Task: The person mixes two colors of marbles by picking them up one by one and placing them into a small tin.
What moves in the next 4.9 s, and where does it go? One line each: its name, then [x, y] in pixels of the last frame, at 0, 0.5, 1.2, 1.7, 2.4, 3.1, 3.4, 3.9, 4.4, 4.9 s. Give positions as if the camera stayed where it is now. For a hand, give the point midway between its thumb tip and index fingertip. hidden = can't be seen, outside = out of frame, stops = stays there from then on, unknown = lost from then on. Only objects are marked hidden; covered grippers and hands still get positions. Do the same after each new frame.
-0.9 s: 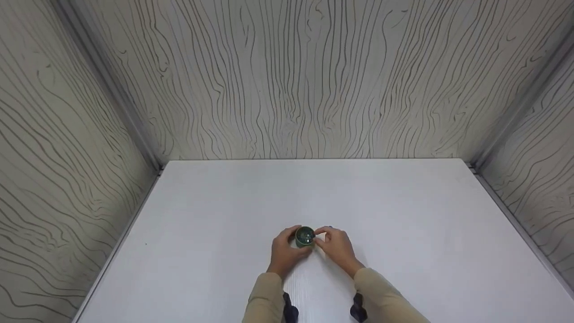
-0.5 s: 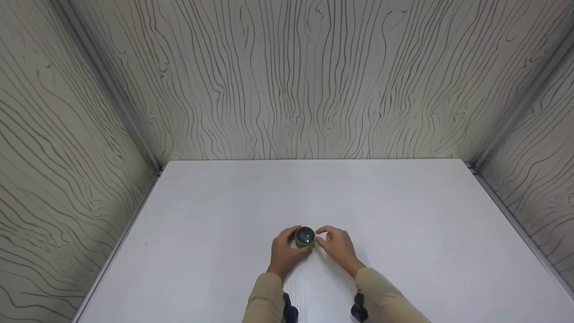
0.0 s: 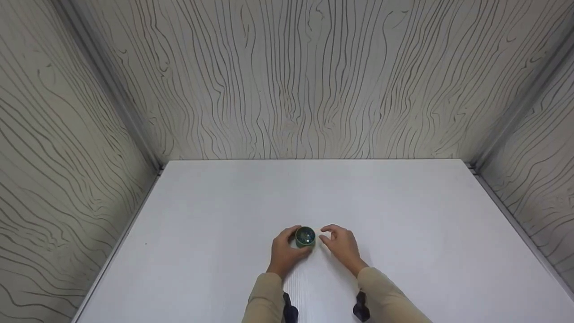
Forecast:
right hand: [327, 241] [332, 240] [335, 239] [336, 238] stops

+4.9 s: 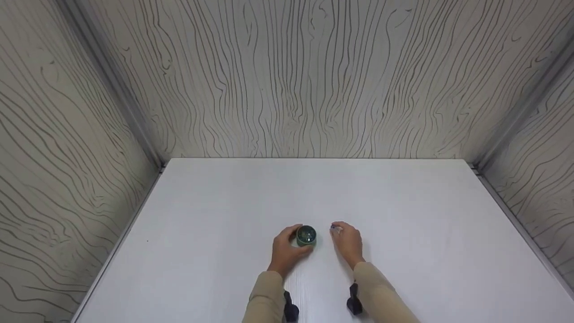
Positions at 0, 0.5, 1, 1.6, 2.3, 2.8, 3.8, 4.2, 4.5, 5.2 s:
small blue marble: [333, 227] [332, 228] [332, 228] [328, 227] [318, 224] [317, 224] [314, 225] hidden hidden hidden
right hand: [339, 235] [338, 235] [338, 235] [333, 234] [323, 231] [322, 233] [318, 234] [317, 235] [320, 236] [324, 235]

